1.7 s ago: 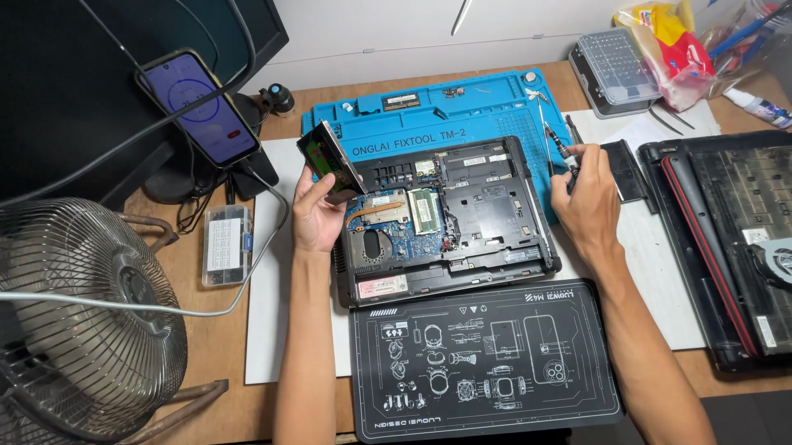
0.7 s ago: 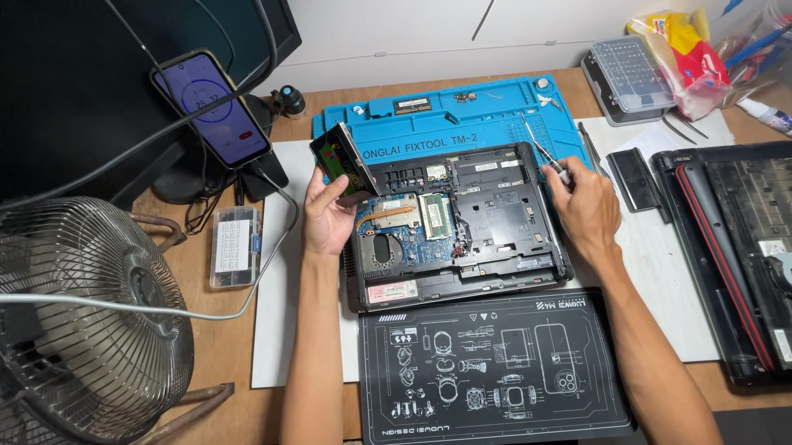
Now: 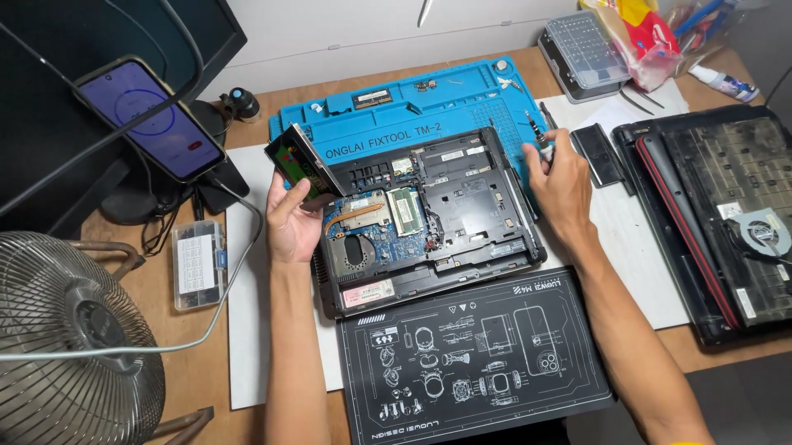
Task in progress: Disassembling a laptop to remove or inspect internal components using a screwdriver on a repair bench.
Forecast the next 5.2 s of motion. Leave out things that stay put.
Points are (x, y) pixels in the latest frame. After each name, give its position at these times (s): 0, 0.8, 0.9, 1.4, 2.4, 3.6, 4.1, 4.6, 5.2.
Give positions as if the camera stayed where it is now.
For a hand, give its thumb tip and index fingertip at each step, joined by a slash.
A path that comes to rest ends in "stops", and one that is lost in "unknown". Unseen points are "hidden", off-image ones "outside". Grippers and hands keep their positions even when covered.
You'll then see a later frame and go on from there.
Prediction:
black SSD with green label in metal caddy: (303, 167) (303, 167) (303, 167) (305, 168) (287, 183) (334, 146) (358, 155) (362, 131) (350, 146)
long black screwdriver with blue cap: hidden hidden hidden (528, 172) (505, 168) (486, 172) (478, 166) (467, 172) (483, 118)
left hand: (309, 178)/(287, 143) (308, 178)/(288, 144) (308, 178)/(288, 144) (305, 177)/(289, 145) (260, 182)/(298, 136) (308, 127)/(336, 125) (330, 141)/(365, 122) (328, 117)/(373, 92) (342, 127)/(337, 123)
right hand: (530, 150)/(542, 147) (517, 173)/(522, 168) (516, 177)/(518, 170) (532, 175)/(532, 164) (511, 175)/(518, 182) (487, 174)/(494, 178) (488, 181)/(488, 179) (471, 185)/(470, 179) (491, 132)/(509, 115)

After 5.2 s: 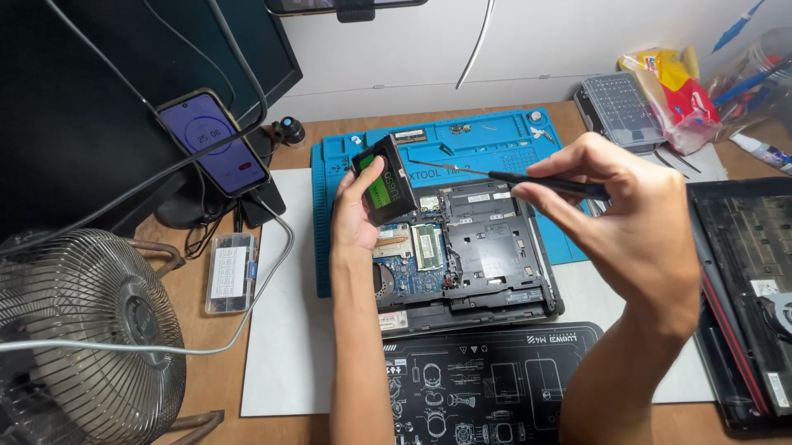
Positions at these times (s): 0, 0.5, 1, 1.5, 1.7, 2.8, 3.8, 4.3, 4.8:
black SSD with green label in metal caddy: (385, 180) (390, 199) (404, 206) (405, 208) stops
long black screwdriver with blue cap: (510, 178) (577, 131) (536, 138) (529, 137) (532, 136) (548, 136) stops
left hand: (380, 164)/(376, 159) (386, 168)/(395, 168) (403, 175)/(419, 161) (406, 177)/(421, 163) (411, 179)/(426, 164) (416, 181)/(432, 166) (417, 181)/(432, 165) (414, 180)/(429, 166) (409, 179)/(428, 163)
right hand: (516, 191)/(535, 178) (615, 109)/(751, 88) (562, 126)/(666, 121) (558, 119)/(655, 116) (562, 112)/(661, 114) (585, 112)/(701, 102) (587, 111)/(705, 99) stops

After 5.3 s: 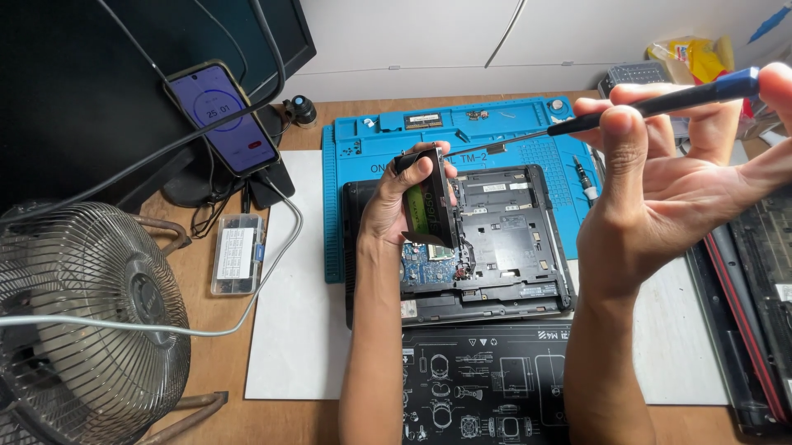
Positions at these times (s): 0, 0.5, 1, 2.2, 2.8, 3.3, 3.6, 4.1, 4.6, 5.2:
long black screwdriver with blue cap: (579, 124) (579, 127) (580, 123) (596, 120) (587, 112) (579, 107) (584, 106) (592, 103) stops
left hand: (426, 163)/(445, 150) (430, 163)/(446, 151) (431, 164)/(446, 155) (441, 171)/(440, 159) (436, 167)/(454, 149) (431, 165)/(450, 144) (432, 165)/(449, 143) stops
right hand: (623, 97)/(763, 84) (615, 96)/(759, 87) (674, 97)/(752, 88) (689, 84)/(763, 71) (667, 80)/(746, 60) (654, 80)/(738, 58) (656, 82)/(749, 57) (662, 81)/(757, 58) (657, 83)/(755, 58) (669, 84)/(762, 61)

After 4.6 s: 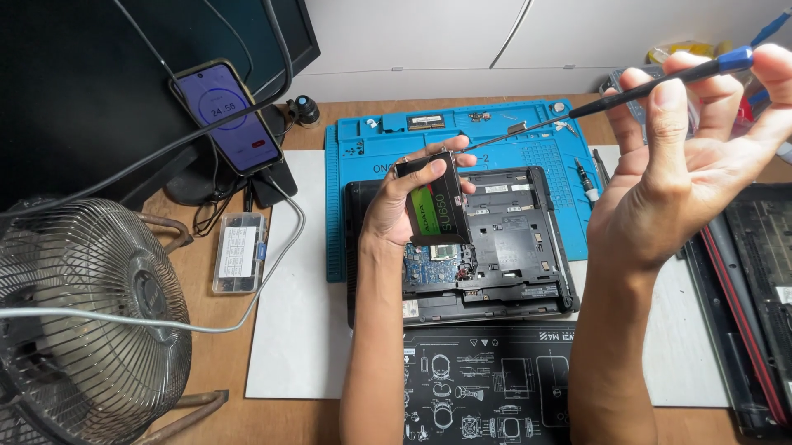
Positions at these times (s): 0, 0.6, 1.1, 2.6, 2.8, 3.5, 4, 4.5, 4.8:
black SSD with green label in metal caddy: (433, 199) (434, 199) (424, 188) (482, 158) (483, 158) (464, 168) (462, 175) (456, 178) (446, 176)
long black screwdriver with blue cap: (596, 106) (601, 106) (547, 112) (550, 164) (548, 163) (524, 170) (520, 174) (513, 178) (506, 177)
left hand: (443, 166)/(463, 144) (442, 167)/(463, 147) (429, 152)/(442, 133) (350, 144)/(347, 142) (340, 139)/(336, 142) (345, 145)/(346, 150) (348, 147)/(349, 145) (374, 139)/(381, 145) (399, 172)/(396, 192)
right hand: (664, 85)/(761, 61) (676, 85)/(768, 64) (542, 117)/(544, 93) (500, 162)/(523, 183) (499, 162)/(522, 184) (480, 173)/(502, 188) (476, 177)/(498, 193) (471, 182)/(491, 196) (461, 177)/(483, 192)

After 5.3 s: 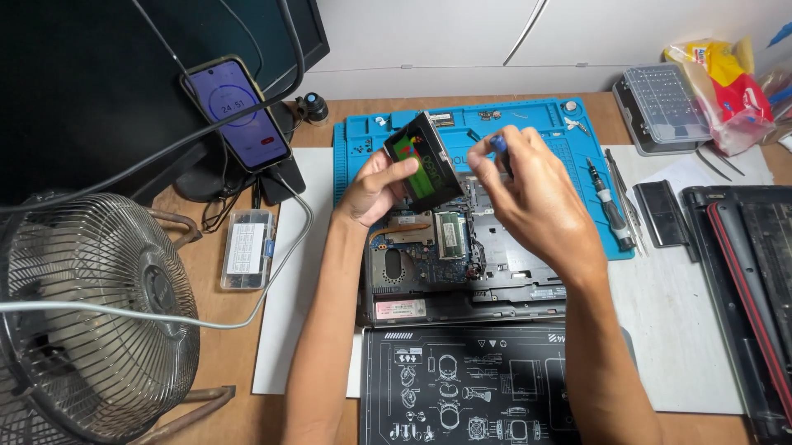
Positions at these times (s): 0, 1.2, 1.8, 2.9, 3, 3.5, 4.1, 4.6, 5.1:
black SSD with green label in metal caddy: (422, 162) (364, 140) stops
long black screwdriver with blue cap: (505, 161) (482, 180) (478, 182) (475, 189) stops
left hand: (416, 166)/(425, 146) (370, 144)/(374, 138) (372, 146)/(377, 133) (377, 146)/(375, 126) stops
right hand: (480, 158)/(479, 169) (482, 191)/(488, 194) (476, 189)/(479, 196) (479, 183)/(499, 216) (481, 183)/(485, 214) (487, 188)/(491, 197) (489, 195)/(488, 189) (492, 201)/(487, 185) (484, 205)/(486, 189)

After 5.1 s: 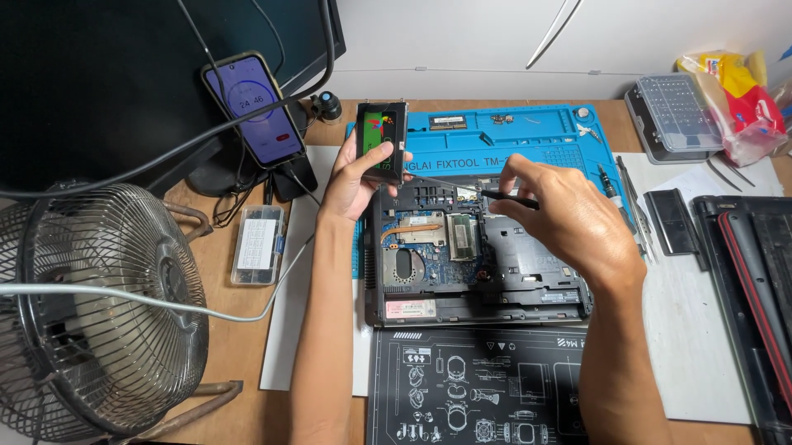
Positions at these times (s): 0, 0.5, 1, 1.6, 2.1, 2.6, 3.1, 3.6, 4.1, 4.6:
long black screwdriver with blue cap: (491, 193) (488, 191) (493, 181) (502, 174) (510, 157) (504, 163) (502, 167) stops
left hand: (392, 148)/(387, 130) (392, 146)/(389, 137) (388, 144)/(391, 139) (385, 149)/(397, 134) (388, 155)/(397, 127) (397, 163)/(407, 126) (402, 166)/(417, 139) (399, 162)/(414, 139) (401, 164)/(417, 140) (404, 167)/(419, 146)
right hand: (500, 209)/(502, 193) (496, 206)/(493, 189) (505, 197)/(499, 179) (514, 189)/(509, 168) (512, 170)/(522, 165) (506, 176)/(514, 169) (504, 181)/(512, 174) stops

